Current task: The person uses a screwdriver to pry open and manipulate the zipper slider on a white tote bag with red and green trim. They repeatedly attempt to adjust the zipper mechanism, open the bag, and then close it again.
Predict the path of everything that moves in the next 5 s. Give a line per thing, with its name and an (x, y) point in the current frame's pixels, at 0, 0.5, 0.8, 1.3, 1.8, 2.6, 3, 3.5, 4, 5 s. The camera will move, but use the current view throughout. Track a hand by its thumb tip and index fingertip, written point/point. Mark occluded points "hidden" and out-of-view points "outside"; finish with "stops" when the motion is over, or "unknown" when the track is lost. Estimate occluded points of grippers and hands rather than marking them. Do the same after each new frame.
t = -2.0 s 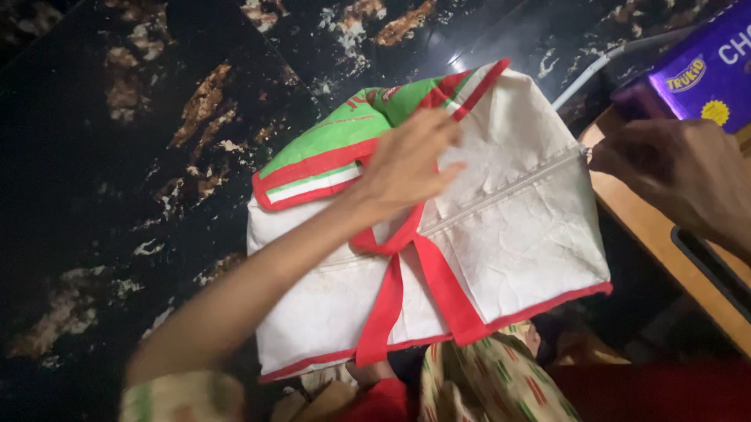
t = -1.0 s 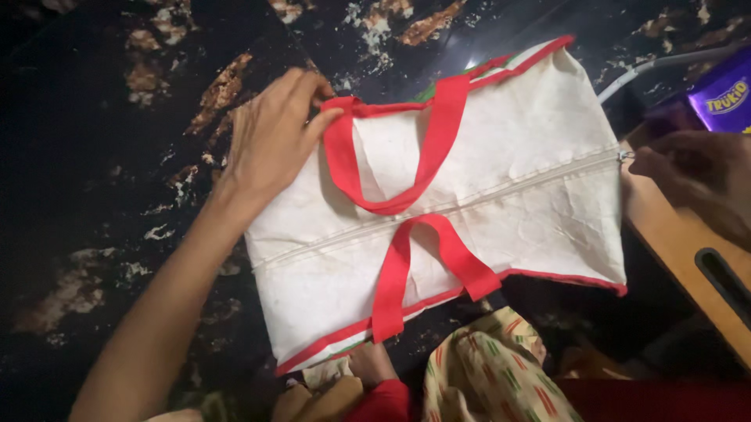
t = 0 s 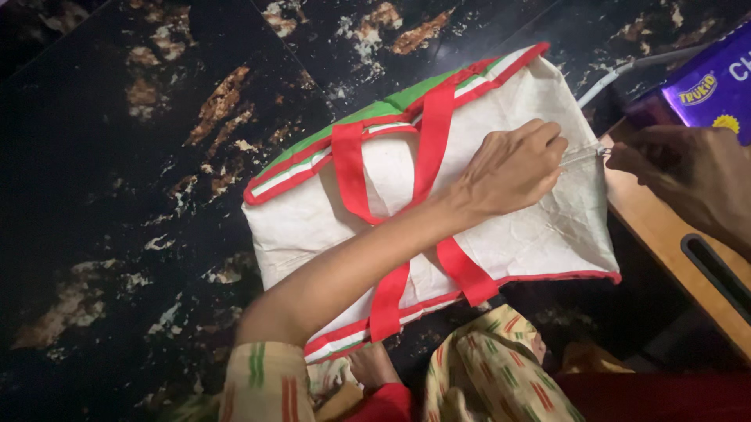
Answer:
white tote bag with red and green trim: (428, 202) (425, 201) (422, 203) (427, 207) (416, 207) (411, 211) (416, 212) (424, 212) (429, 210) (410, 213)
left hand: (554, 168)/(544, 160) (552, 167)/(543, 159) (556, 173)/(545, 161) (531, 179)/(521, 173) (515, 176)/(510, 171) (507, 186)/(499, 176) (493, 191)/(483, 181) (459, 213)/(458, 205) (473, 205)/(473, 193) (447, 206)/(443, 192)
right hand: (620, 164)/(632, 158) (609, 174)/(617, 169) (583, 178)/(582, 168) (597, 166)/(603, 165) (609, 158)/(617, 154) (606, 153)/(608, 153) (619, 148)/(619, 145) (612, 145)/(616, 147) (597, 156)/(603, 157) (595, 140)/(603, 149)

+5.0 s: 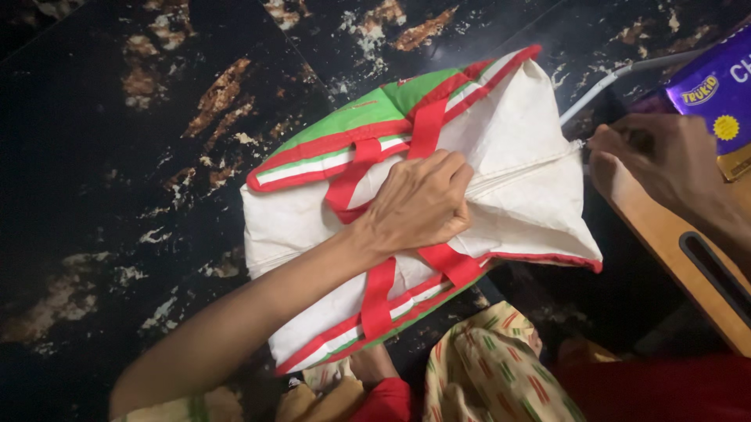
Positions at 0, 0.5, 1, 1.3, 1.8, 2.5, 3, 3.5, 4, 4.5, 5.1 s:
white tote bag with red and green trim: (417, 209) (413, 212) (414, 213) (433, 204) (437, 205) (440, 200) (429, 194) (429, 193) (436, 197) (427, 197) (419, 198)
left hand: (457, 201)/(454, 187) (452, 207)/(447, 195) (453, 208)/(447, 197) (438, 218)/(440, 207) (424, 225)/(428, 208) (387, 221)/(382, 162) (409, 134)/(412, 114) (466, 221)/(469, 157) (470, 220)/(470, 200) (336, 154)/(341, 139) (334, 139)/(321, 117)
right hand: (604, 141)/(611, 150) (594, 143)/(608, 140) (595, 141)/(609, 142) (601, 144)/(607, 135) (560, 156)/(557, 136) (451, 261)/(441, 253) (492, 202)/(469, 176) (516, 216)/(492, 197) (494, 229)/(469, 188) (543, 175)/(519, 156) (537, 173)/(524, 156)

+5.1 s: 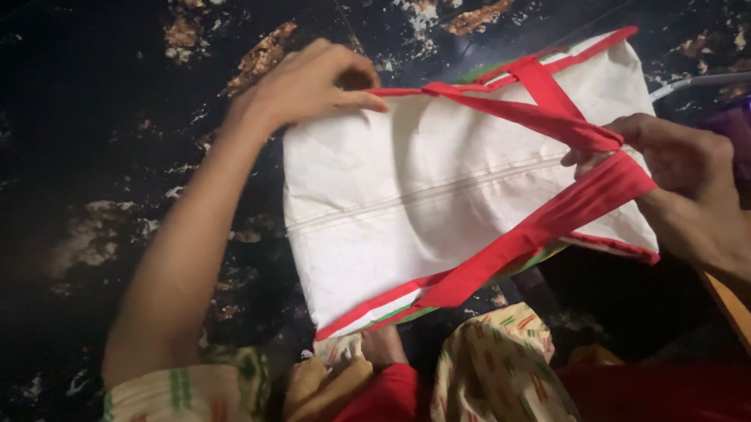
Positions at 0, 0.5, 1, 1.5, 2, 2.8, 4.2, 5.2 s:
white tote bag with red and green trim: (464, 185) (470, 186) (481, 182) (478, 182) (481, 189) (473, 188) (465, 158) (472, 171)
left hand: (381, 113)/(368, 90) (426, 89)/(429, 87) (493, 181)/(517, 140) (437, 143)/(455, 124) (502, 197)/(494, 184) (493, 183)/(500, 167) (560, 138)/(562, 110) (526, 151)/(507, 105)
right hand: (599, 173)/(585, 153) (598, 191)/(574, 136) (598, 203)/(605, 119) (631, 247)/(589, 213) (632, 261)/(607, 236) (587, 187)/(569, 163) (581, 161)/(584, 125) (596, 127)/(576, 112)

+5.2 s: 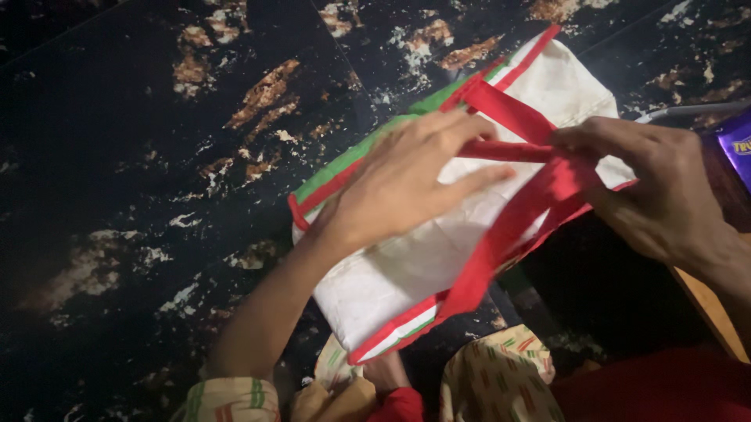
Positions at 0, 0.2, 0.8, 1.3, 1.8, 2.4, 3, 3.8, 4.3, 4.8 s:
left hand: (507, 179)/(488, 137) (458, 157)/(447, 115) (415, 196)/(432, 136) (401, 129)/(415, 116) (403, 117)/(409, 104) (399, 123)/(418, 118) (400, 123)/(417, 118) (420, 138)/(450, 119) (447, 187)/(455, 191) (446, 218)/(461, 216)
right hand: (571, 155)/(552, 141) (597, 169)/(581, 150) (582, 244)/(573, 210) (565, 211)/(550, 139) (576, 225)/(529, 184) (539, 163)/(517, 147) (458, 208)/(447, 185) (489, 185)/(510, 180) (555, 161)/(543, 131) (539, 157)/(520, 139)

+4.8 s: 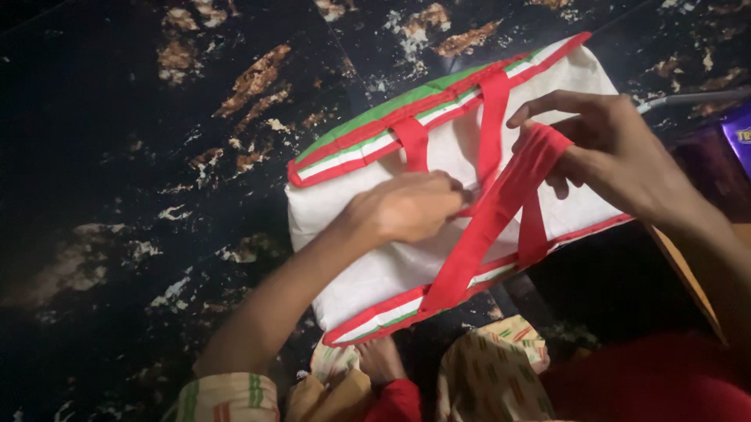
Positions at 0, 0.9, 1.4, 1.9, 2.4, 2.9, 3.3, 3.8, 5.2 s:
left hand: (444, 212)/(459, 210) (453, 146)/(461, 103) (437, 147)/(453, 125) (445, 162)/(453, 151) (445, 172)/(451, 165) (449, 174)/(454, 166) (443, 174)/(451, 167) (441, 173)/(446, 166) (542, 132)/(578, 111)
right hand: (539, 149)/(519, 131) (542, 135)/(519, 104) (654, 109)/(648, 112) (645, 124)/(629, 118) (640, 126)/(631, 117) (656, 113)/(659, 122) (653, 116)/(655, 115) (632, 112)/(634, 119) (591, 138)/(600, 144)

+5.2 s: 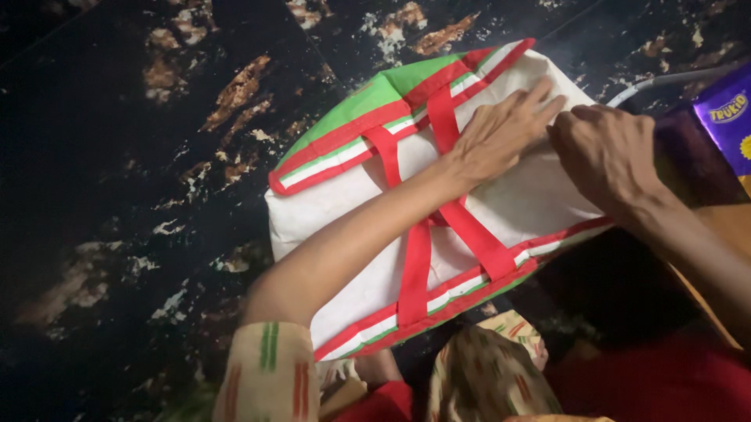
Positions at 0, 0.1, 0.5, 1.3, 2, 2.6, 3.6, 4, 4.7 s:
white tote bag with red and green trim: (437, 202) (437, 201) (434, 195) (440, 204) (440, 213) (450, 204) (454, 206) (451, 205) (452, 214)
left hand: (518, 131)/(551, 109) (533, 120)/(569, 98) (558, 97)/(558, 85) (473, 177)/(465, 174) (472, 178)/(458, 179) (471, 192)/(474, 158) (442, 224)/(467, 220) (445, 217)/(440, 199) (426, 210)/(432, 204)
right hand: (566, 134)/(574, 139) (573, 128)/(578, 141) (555, 134)/(563, 129) (489, 193)/(498, 189) (468, 212)/(468, 199) (450, 248)/(434, 229) (489, 246)/(468, 229) (461, 230)/(463, 178) (483, 249)/(465, 236)

